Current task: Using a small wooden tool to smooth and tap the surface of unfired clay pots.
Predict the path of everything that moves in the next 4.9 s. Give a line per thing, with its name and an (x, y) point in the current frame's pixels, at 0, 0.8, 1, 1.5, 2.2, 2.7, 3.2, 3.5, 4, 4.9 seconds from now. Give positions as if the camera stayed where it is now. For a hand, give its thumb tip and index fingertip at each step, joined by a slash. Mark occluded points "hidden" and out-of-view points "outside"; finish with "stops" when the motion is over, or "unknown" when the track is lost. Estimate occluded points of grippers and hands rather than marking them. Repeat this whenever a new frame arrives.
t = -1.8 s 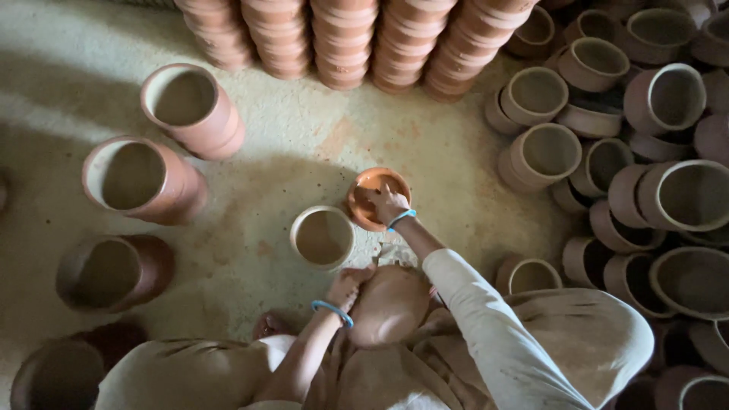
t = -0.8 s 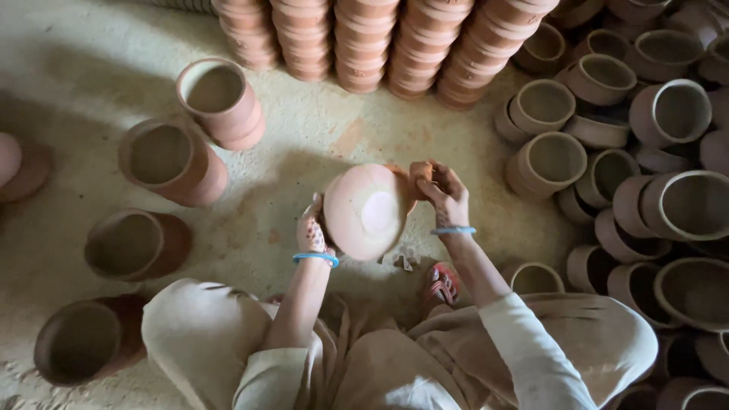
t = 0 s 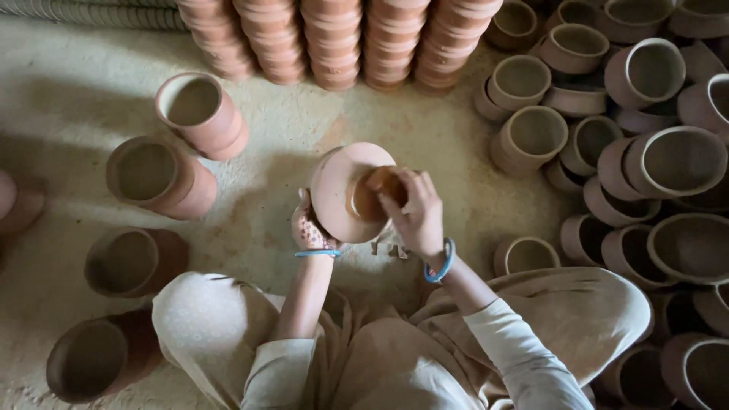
small clay pot: (353, 192) (369, 191) (365, 194) (356, 187) (366, 196) (371, 199) (347, 180) (346, 180) (349, 183) (355, 222)
orange-stained smoothing pad: (385, 186) (359, 218) (409, 171) (391, 200) (400, 164) (367, 224) (366, 215) (402, 179) (401, 210) (397, 192)
left hand: (298, 191)/(321, 179) (309, 188)/(334, 177) (309, 188)/(331, 184) (300, 187)/(320, 175) (326, 193)/(332, 197) (323, 193)/(334, 196) (303, 190)/(320, 180) (299, 191)/(315, 182) (297, 191)/(315, 182) (312, 188)/(365, 189)
right hand: (385, 196)/(396, 171) (372, 234)/(367, 212) (408, 185)/(418, 160) (399, 216)/(406, 198) (396, 174)/(402, 155) (386, 251)/(358, 238) (376, 230)/(372, 216) (409, 195)/(411, 174) (402, 228)/(406, 214) (403, 197)/(412, 178)

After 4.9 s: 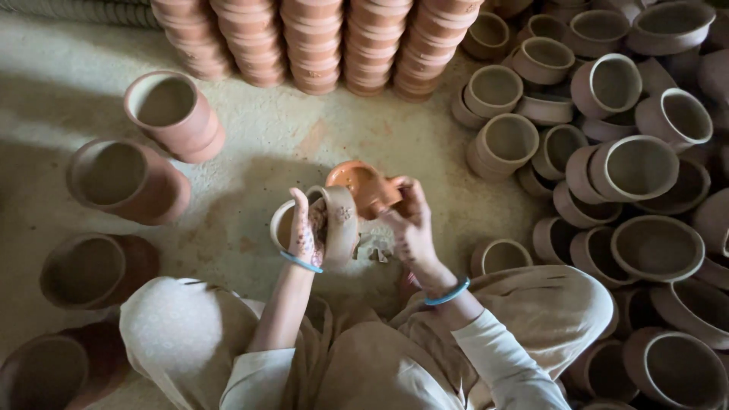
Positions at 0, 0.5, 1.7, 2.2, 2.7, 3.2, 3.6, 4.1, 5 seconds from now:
small clay pot: (335, 225) (340, 225) (355, 226) (359, 222) (362, 223) (355, 217) (357, 228) (353, 228) (355, 233)
orange-stained smoothing pad: (377, 196) (356, 203) (375, 208) (377, 202) (376, 206) (378, 198) (375, 200) (367, 207) (351, 263)
left hand: (291, 191)/(345, 192) (295, 195)/(347, 192) (312, 206)/(362, 224) (314, 208)/(368, 218) (316, 207)/(359, 234) (312, 209)/(357, 217) (314, 212)/(360, 217) (311, 205)/(359, 208) (300, 206)/(360, 207)
right hand: (383, 202)/(392, 182) (361, 210)/(366, 195) (382, 217)/(371, 192) (388, 220)/(371, 197) (387, 219)/(371, 196) (384, 214)/(373, 192) (391, 217)/(367, 204) (377, 219)/(362, 202) (383, 273)/(353, 269)

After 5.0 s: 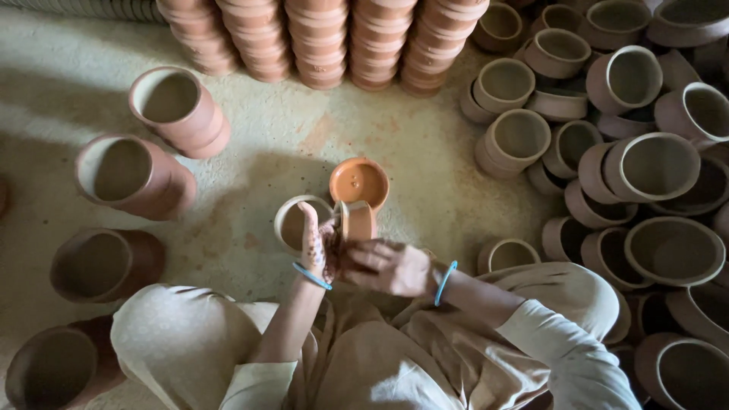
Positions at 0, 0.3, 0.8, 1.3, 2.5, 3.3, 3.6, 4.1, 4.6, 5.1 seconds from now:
small clay pot: (355, 231) (355, 221) (360, 225) (357, 231) (293, 195) (304, 219) stops
orange-stained smoothing pad: (351, 262) (372, 207) (385, 193) (389, 191) (367, 248) (293, 184) (261, 215) (309, 180) (313, 204) (318, 227)
left hand: (299, 205)/(360, 206) (311, 209)/(351, 233) (315, 213)/(359, 217) (308, 214)/(356, 219) (286, 190)/(287, 189) (309, 231)/(294, 209) (178, 196)/(164, 157) (162, 198)/(160, 165) (174, 196)/(175, 164) (180, 193)/(181, 160)
right hand: (383, 272)/(353, 268) (380, 221)/(364, 208) (386, 204)/(378, 181) (388, 197)/(384, 177) (373, 256)/(360, 242) (292, 190)/(294, 175) (263, 223)/(260, 208) (315, 188)/(300, 184) (262, 216)/(255, 212) (323, 232)/(311, 226)

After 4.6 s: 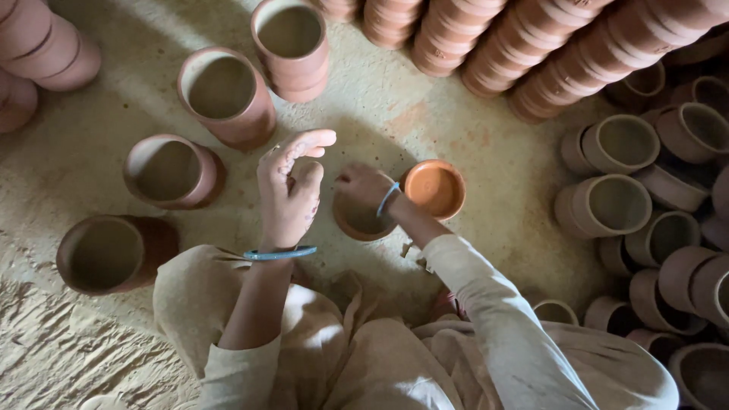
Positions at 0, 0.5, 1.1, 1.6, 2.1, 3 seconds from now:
small clay pot: (364, 208) (364, 208) (364, 208) (367, 209) (372, 192) (145, 194)
orange-stained smoothing pad: (400, 207) (392, 230) (486, 205) (610, 252) (627, 249) hidden
left hand: (309, 169)/(326, 138) (314, 167)/(331, 135) (380, 205)/(389, 186) (385, 256)/(389, 242) (392, 204)/(370, 192) (184, 214)/(167, 202)
right hand: (344, 196)/(339, 189) (394, 237)/(386, 226) (489, 218)/(496, 194) (617, 267)/(636, 242) (645, 261)/(658, 237) unknown

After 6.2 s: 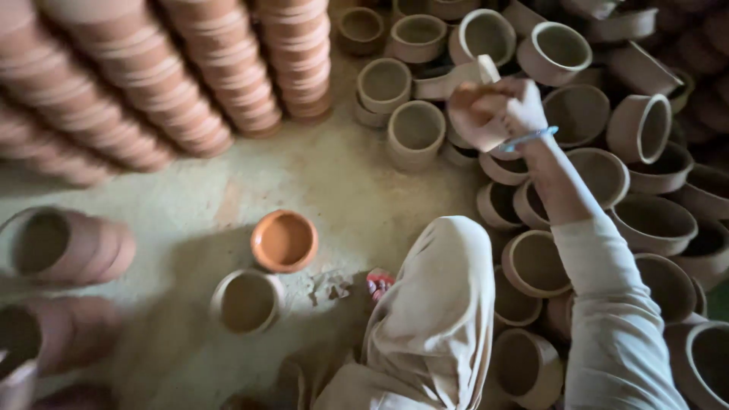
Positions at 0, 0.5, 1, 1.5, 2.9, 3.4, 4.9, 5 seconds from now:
orange-stained smoothing pad: (467, 108) (305, 338) (331, 212) (333, 213) (221, 381) (231, 327) (270, 271) (257, 274)
wide clay pot with embossed motif: (476, 102) (276, 373) (220, 323) (216, 312) (231, 321) (209, 329) (244, 329) (240, 331)
left hand: (77, 357)/(49, 327) (264, 404)/(253, 343) (259, 362)/(258, 356) (245, 341)/(240, 337) (164, 367)/(181, 338) (143, 384)/(159, 350) (192, 358)/(207, 341) (193, 354)/(204, 334)
right hand: (483, 107)/(482, 102) (319, 339)/(299, 327) (356, 210)/(332, 204) (348, 210)/(327, 199) (250, 379)/(217, 368) (254, 349)/(234, 330) (266, 275)/(254, 258) (256, 282)/(245, 262)

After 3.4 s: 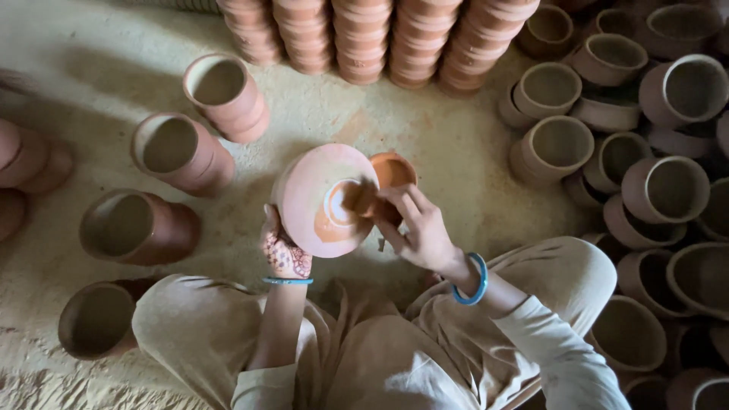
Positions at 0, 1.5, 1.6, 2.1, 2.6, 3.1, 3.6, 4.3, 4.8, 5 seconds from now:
orange-stained smoothing pad: (370, 202) (400, 183) (391, 178) (372, 227) (361, 160) (348, 206) (329, 239) (373, 168) (377, 168) (376, 158)
wide clay pot with embossed motif: (327, 200) (349, 218) (348, 217) (325, 200) (333, 210) (304, 192) (295, 187) (313, 212) (319, 216) (316, 217)
left hand: (267, 210)/(286, 193) (304, 215)/(317, 210) (309, 211)/(319, 203) (272, 208)/(291, 192) (280, 209)/(299, 197) (268, 206)/(289, 191) (256, 206)/(279, 188) (277, 210)/(301, 195) (292, 209)/(316, 204) (292, 209)/(314, 201)
right hand: (374, 230)/(374, 204) (398, 183)/(393, 165) (389, 184)/(387, 164) (379, 255)/(360, 245) (372, 179)/(356, 153) (364, 226)/(343, 209) (343, 257)/(321, 246) (369, 172)/(370, 165) (376, 174)/(373, 166) (381, 161)/(373, 157)

